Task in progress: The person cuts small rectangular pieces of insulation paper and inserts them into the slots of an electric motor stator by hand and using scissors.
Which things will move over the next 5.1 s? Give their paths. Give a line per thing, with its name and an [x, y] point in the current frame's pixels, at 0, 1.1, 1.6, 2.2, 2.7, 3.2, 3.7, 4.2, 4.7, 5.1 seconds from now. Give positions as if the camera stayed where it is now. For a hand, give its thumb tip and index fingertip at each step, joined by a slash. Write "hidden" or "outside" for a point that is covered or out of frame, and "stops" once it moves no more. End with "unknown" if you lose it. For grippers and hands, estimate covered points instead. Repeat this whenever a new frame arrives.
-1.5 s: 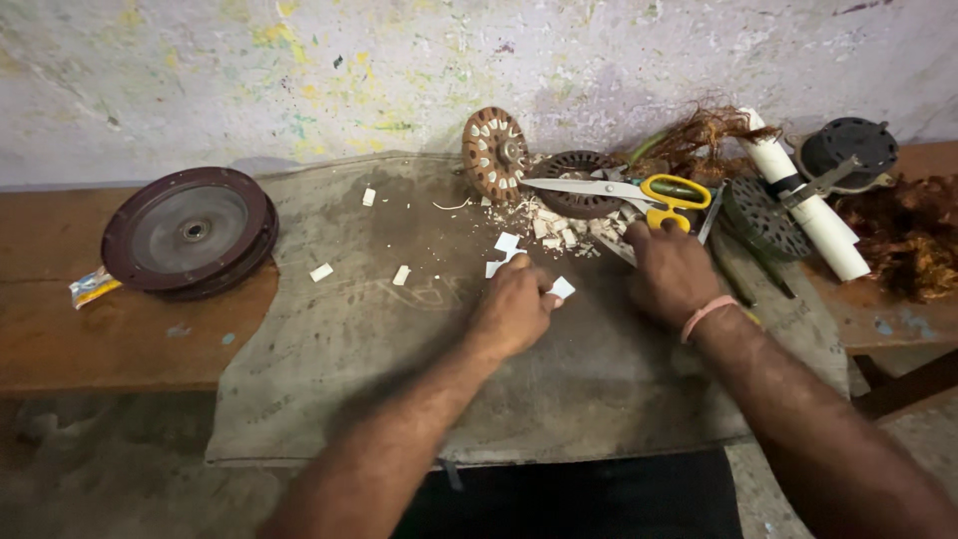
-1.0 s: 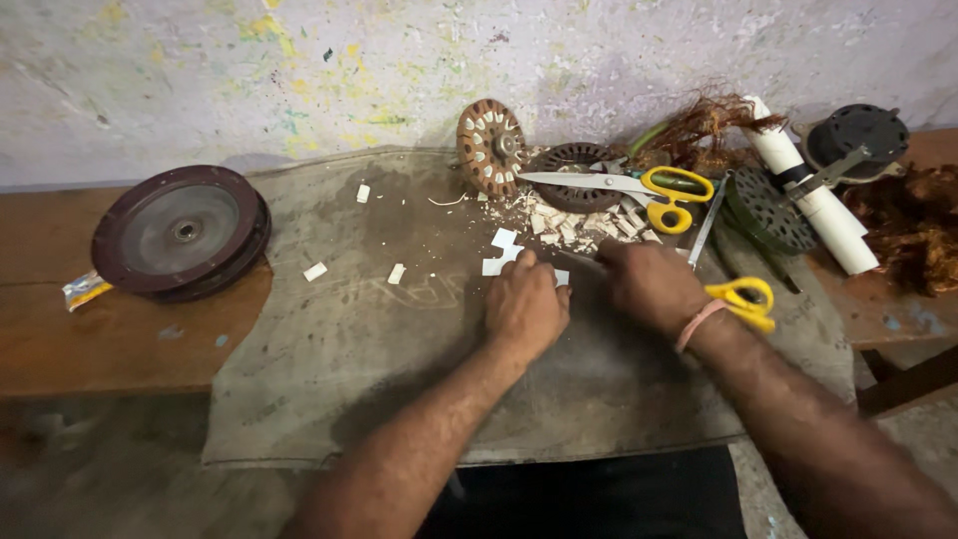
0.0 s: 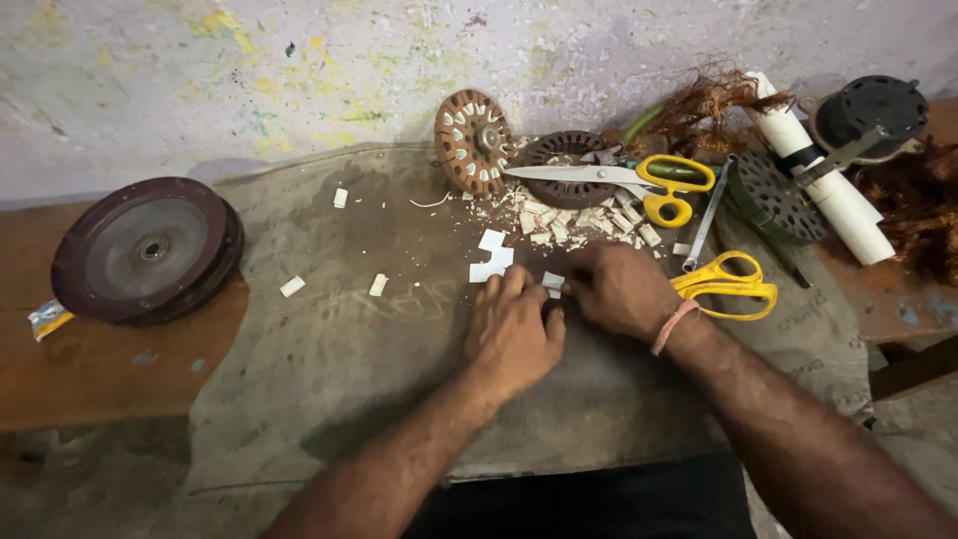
smaller yellow-handled scissors: [681, 284] [673, 309] [663, 302] [669, 299] [672, 302] [679, 301] [660, 303] stops
small white insulation paper piece: [552, 283] [552, 285] [546, 286] [545, 279] [546, 281] [546, 283] [545, 282] [430, 149] [410, 115] [409, 138]
left hand: [559, 315]/[542, 303] [534, 292]/[526, 262] [519, 301]/[546, 251] [518, 302]/[536, 260] [521, 298]/[536, 265] [530, 277]/[536, 246] [543, 288]/[530, 267] [427, 141]/[421, 153] [414, 123]/[399, 103] [410, 142]/[398, 146]
right hand: [569, 288]/[573, 277] [590, 303]/[566, 279] [582, 300]/[550, 274] [579, 306]/[561, 297] [587, 323]/[559, 298] [590, 323]/[566, 304] [666, 195]/[663, 173] [649, 195]/[653, 176] [645, 199]/[648, 178] [646, 202]/[648, 181]

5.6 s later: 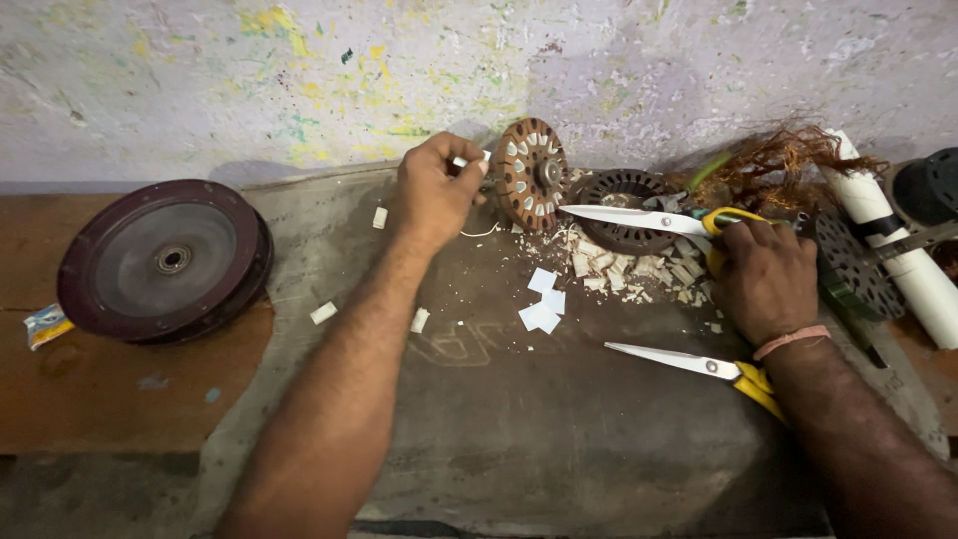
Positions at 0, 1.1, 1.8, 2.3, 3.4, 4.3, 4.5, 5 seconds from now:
large yellow-handled scissors: [681, 225] [682, 226] [683, 223] [683, 223] [769, 172] [608, 268] [603, 265] [594, 270]
small white insulation paper piece: [474, 160] [503, 167] [499, 166] [503, 167] [513, 169] [579, 113] [576, 120] [561, 130]
left hand: [482, 164]/[476, 158] [496, 180]/[491, 170] [493, 175]/[489, 166] [496, 174]/[492, 170] [508, 164]/[506, 162] [577, 119]/[577, 93] [579, 126]/[579, 101] [563, 135]/[563, 111]
right hand: [718, 258]/[724, 236] [721, 259]/[727, 243] [724, 259]/[726, 241] [723, 258]/[724, 239] [758, 238]/[801, 184] [615, 353]/[608, 269] [604, 352]/[608, 266] [591, 357]/[596, 269]

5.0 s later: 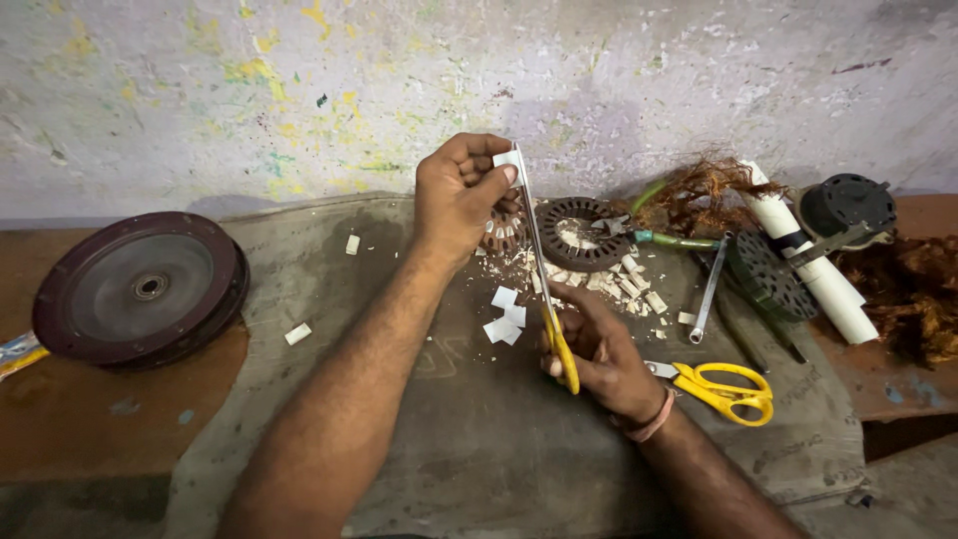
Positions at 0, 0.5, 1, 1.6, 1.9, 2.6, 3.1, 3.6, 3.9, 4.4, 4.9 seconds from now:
smaller yellow-handled scissors: [675, 373] [675, 373] [675, 373] [675, 373] [675, 373] [675, 373] [627, 366] [712, 375] [703, 367] [699, 365] [695, 364]
large yellow-handled scissors: [545, 284] [544, 287] [543, 285] [543, 284] [591, 264] [648, 219] [663, 236] stops
small white insulation paper piece: [507, 165] [507, 165] [506, 164] [506, 166] [508, 163] [561, 222] [577, 287] [576, 357] [577, 367] stops
left hand: [510, 169]/[508, 149] [509, 171]/[508, 150] [509, 170]/[508, 149] [510, 171]/[507, 148] [510, 168]/[500, 147] [559, 231]/[557, 224] [566, 273]/[584, 263] [564, 350]/[572, 323] [566, 355]/[571, 326] [562, 356]/[570, 318] [564, 358]/[567, 328]
right hand: [547, 364]/[547, 285] [550, 363]/[548, 289] [550, 365]/[545, 291] [548, 364]/[547, 293] [584, 323]/[590, 265] [668, 252]/[664, 242] [630, 373]/[616, 339] [595, 358]/[594, 344] [588, 362]/[575, 345] stops

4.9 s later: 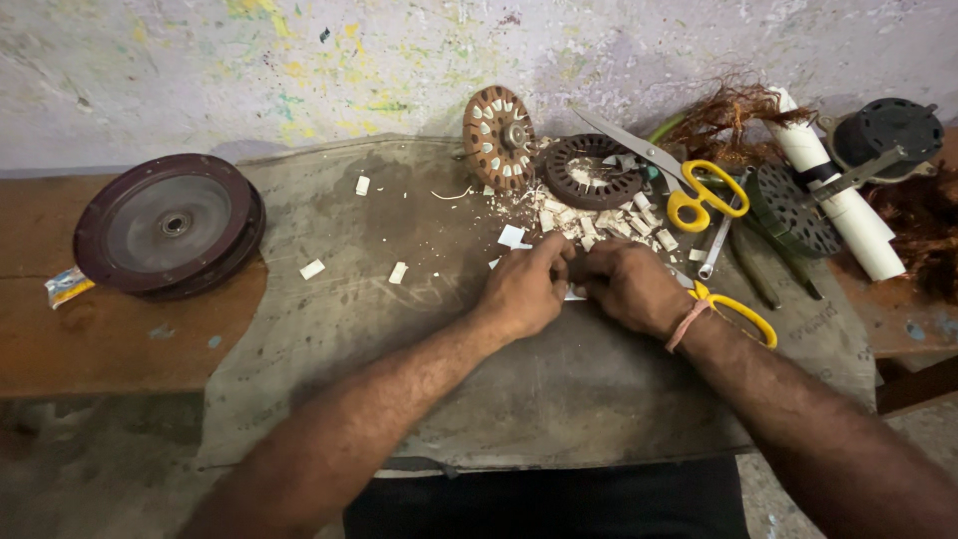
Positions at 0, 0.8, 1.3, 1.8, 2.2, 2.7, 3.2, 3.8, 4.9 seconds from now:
smaller yellow-handled scissors: [696, 289] [694, 285] [694, 285] [648, 249] [672, 233] [734, 317] [716, 307] [717, 310] [698, 309]
left hand: [563, 284]/[567, 255] [561, 284]/[573, 256] [556, 286]/[570, 268] [559, 296]/[567, 279] [573, 297]/[565, 273] [579, 303]/[566, 247] [576, 302]/[567, 251] [581, 302]/[567, 244] [547, 291]/[584, 237]
right hand: [586, 290]/[574, 276] [590, 291]/[574, 280] [606, 302]/[577, 287] [657, 271]/[643, 255] [682, 245]/[666, 221] [613, 282]/[619, 271] [598, 281]/[605, 272] [606, 270]/[614, 263] [614, 304]/[585, 274]

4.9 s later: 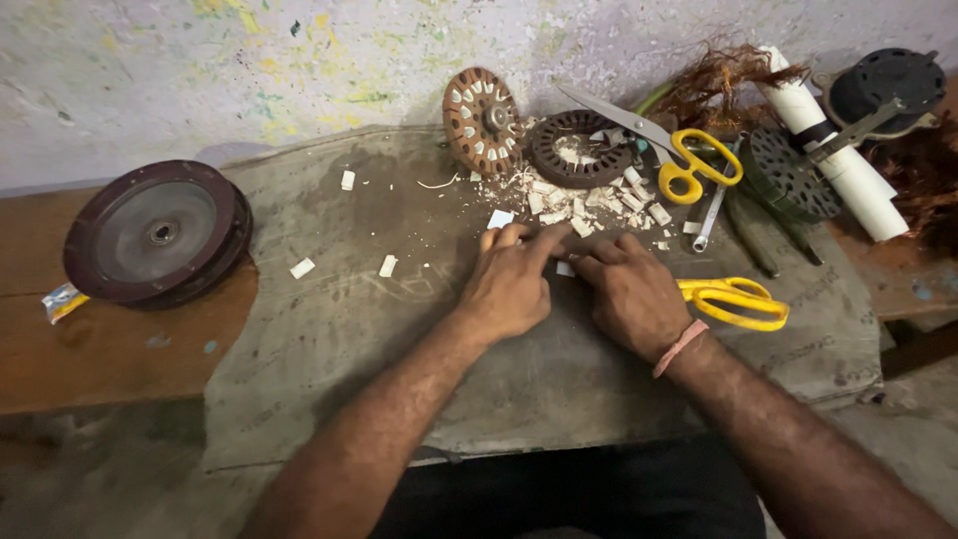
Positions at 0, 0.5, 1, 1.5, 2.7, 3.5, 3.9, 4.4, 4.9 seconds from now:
smaller yellow-handled scissors: [687, 289] [694, 302] [704, 300] [679, 285] stops
large yellow-handled scissors: [660, 138] [660, 138] [660, 138] [661, 138] [550, 172] [530, 175] stops
small white insulation paper piece: [564, 268] [567, 264] [569, 262] [569, 252] [494, 69] stops
left hand: [536, 281]/[568, 224] [534, 280]/[566, 225] [544, 268]/[564, 220] [571, 261]/[552, 249] [496, 71]/[498, 57] [494, 69]/[494, 75] stops
right hand: [602, 290]/[572, 261] [603, 312]/[576, 277] [610, 315]/[580, 281] [685, 182]/[690, 156] [551, 236]/[553, 176] [542, 246]/[538, 184] stops

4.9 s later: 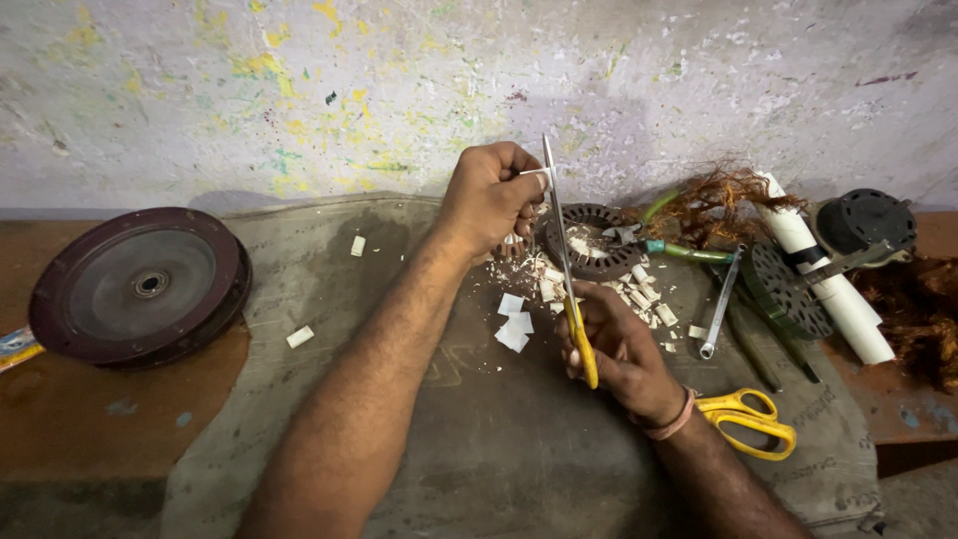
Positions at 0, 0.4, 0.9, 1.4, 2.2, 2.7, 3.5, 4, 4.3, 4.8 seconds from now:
large yellow-handled scissors: [569, 284] [570, 281] [624, 263] [637, 244] [647, 270] stops
small white insulation paper piece: [537, 177] [540, 182] [538, 183] [539, 186] [552, 191] [550, 213] [546, 209] [543, 199] [543, 212] [527, 220]
rusty slotted stator with shaft and white inserts: [515, 240] [515, 240] [515, 240] [515, 240] [515, 240] [515, 240] [515, 240] [515, 240] [515, 240] [503, 201]
left hand: [544, 178]/[541, 182] [543, 189]/[543, 186] [532, 182]/[524, 178] [552, 196]/[551, 180] [544, 190]/[541, 187] [538, 208]/[539, 208] [535, 204]/[533, 201] [530, 203]/[528, 201] [467, 159]/[469, 151] [480, 217]/[491, 157]
right hand: [571, 353]/[570, 287] [571, 351]/[571, 288] [608, 314]/[631, 270] [655, 271]/[654, 269] [562, 196]/[563, 196] [564, 212]/[568, 211] [545, 221]/[552, 195] [546, 219]/[549, 205] [546, 219]/[550, 209] [528, 232]/[533, 216]

